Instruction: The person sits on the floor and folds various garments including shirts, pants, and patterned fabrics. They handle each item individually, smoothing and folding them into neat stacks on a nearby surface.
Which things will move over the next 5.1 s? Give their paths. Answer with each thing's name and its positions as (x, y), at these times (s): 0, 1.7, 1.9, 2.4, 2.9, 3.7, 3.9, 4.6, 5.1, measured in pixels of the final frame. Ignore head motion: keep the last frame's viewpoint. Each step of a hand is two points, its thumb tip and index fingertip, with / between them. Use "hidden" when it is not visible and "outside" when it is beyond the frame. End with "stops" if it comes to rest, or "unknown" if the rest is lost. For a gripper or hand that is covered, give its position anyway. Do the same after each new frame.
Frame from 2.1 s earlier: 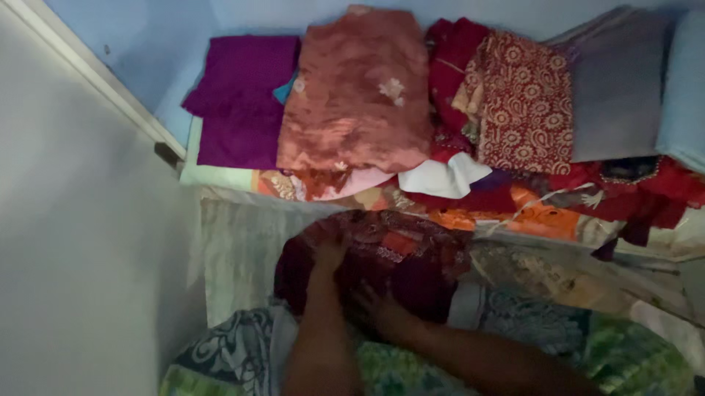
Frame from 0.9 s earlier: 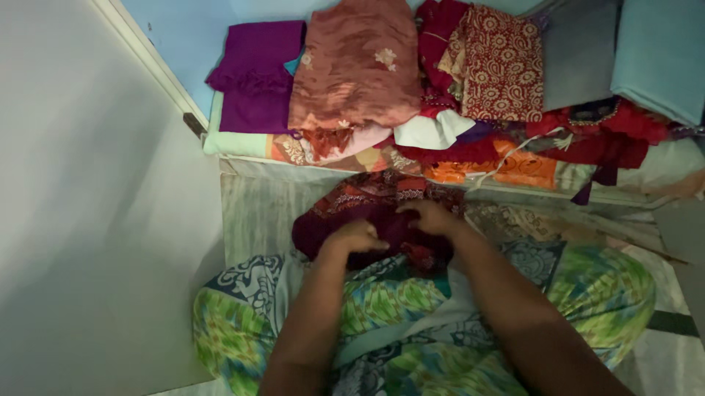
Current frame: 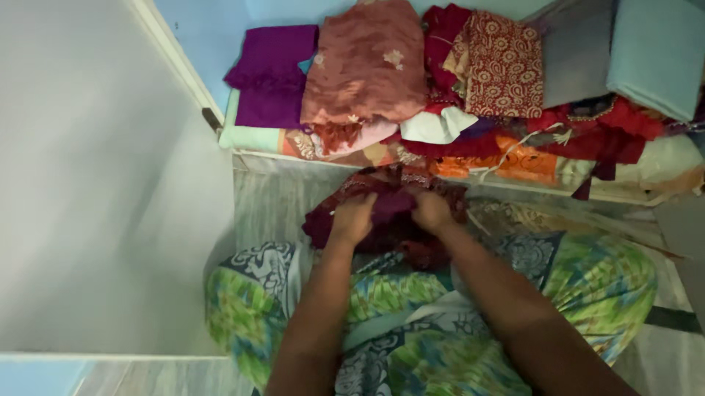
maroon garment with orange patterned border: (386, 215) (448, 87) (459, 96) (465, 106) (427, 84) (418, 179) (395, 210) (422, 219) (419, 215)
left hand: (366, 214)/(374, 194) (387, 25)/(359, 14) (425, 8)/(415, 1) (496, 75)/(438, 18) (444, 113)/(403, 98) (370, 139)/(369, 130) (366, 171)/(364, 157) (438, 228)/(418, 183) (419, 227)/(413, 195)
right hand: (413, 209)/(404, 188) (510, 4)/outside (459, 44)/outside (480, 23)/outside (479, 35)/(490, 12) (528, 198)/(514, 186) (493, 219)/(479, 217) (449, 235)/(444, 233) (424, 243)/(431, 222)

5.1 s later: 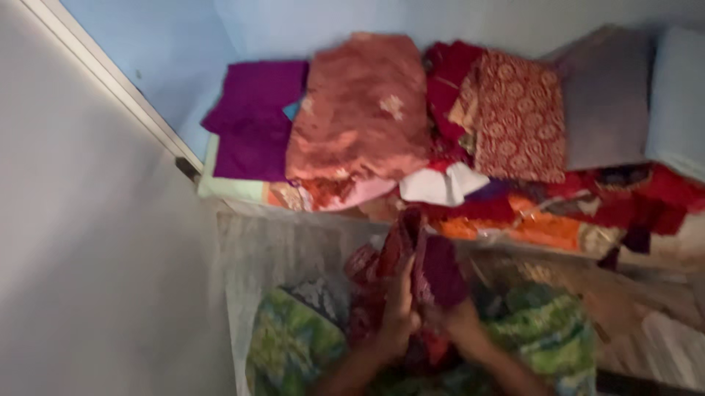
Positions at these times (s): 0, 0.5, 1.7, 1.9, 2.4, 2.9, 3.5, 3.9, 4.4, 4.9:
maroon garment with orange patterned border: (416, 284) (280, 80) (270, 100) (270, 97) (282, 89) stops
folded gray cloth: (606, 101) (606, 101) (606, 101) (606, 101) (606, 101) (606, 101) (590, 112) (593, 115) (593, 116) (619, 155)
left hand: (416, 310)/(410, 256) (220, 160)/(237, 131) (293, 102)/(267, 80) (284, 96)/(251, 76) (490, 162)/(481, 117) (521, 196)/(530, 141) (512, 171)/(506, 140) (520, 197)/(518, 151) (520, 199)/(514, 152) (517, 216)/(512, 157)
right hand: (424, 307)/(432, 281) (308, 160)/(280, 148) (297, 159)/(286, 141) (336, 171)/(328, 153) (527, 163)/(553, 145) (584, 169)/(615, 169) (562, 170)/(593, 155) (605, 186)/(646, 175) (592, 171)/(627, 171) (624, 193)/(649, 179)

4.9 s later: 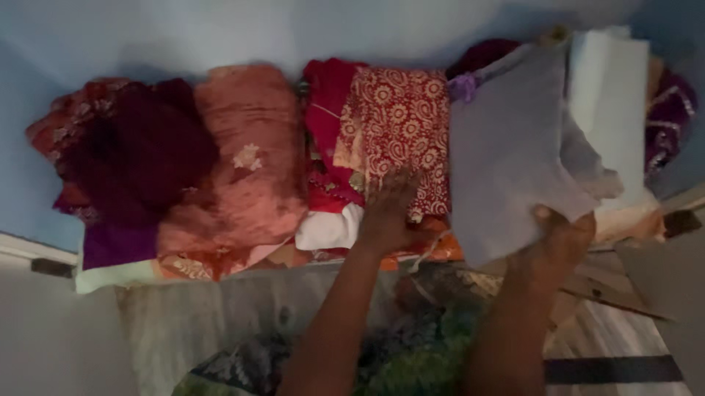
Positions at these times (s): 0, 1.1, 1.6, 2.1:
folded gray cloth: (515, 160) (387, 283) (339, 384) outside
folded light blue cloth: (608, 110) (641, 172) (474, 237) outside
left hand: (436, 236)/(418, 172) (340, 305)/(351, 301) (301, 363)/(322, 350) outside
right hand: (527, 202)/(549, 180) (619, 210)/(636, 196) (482, 286)/(495, 271) outside

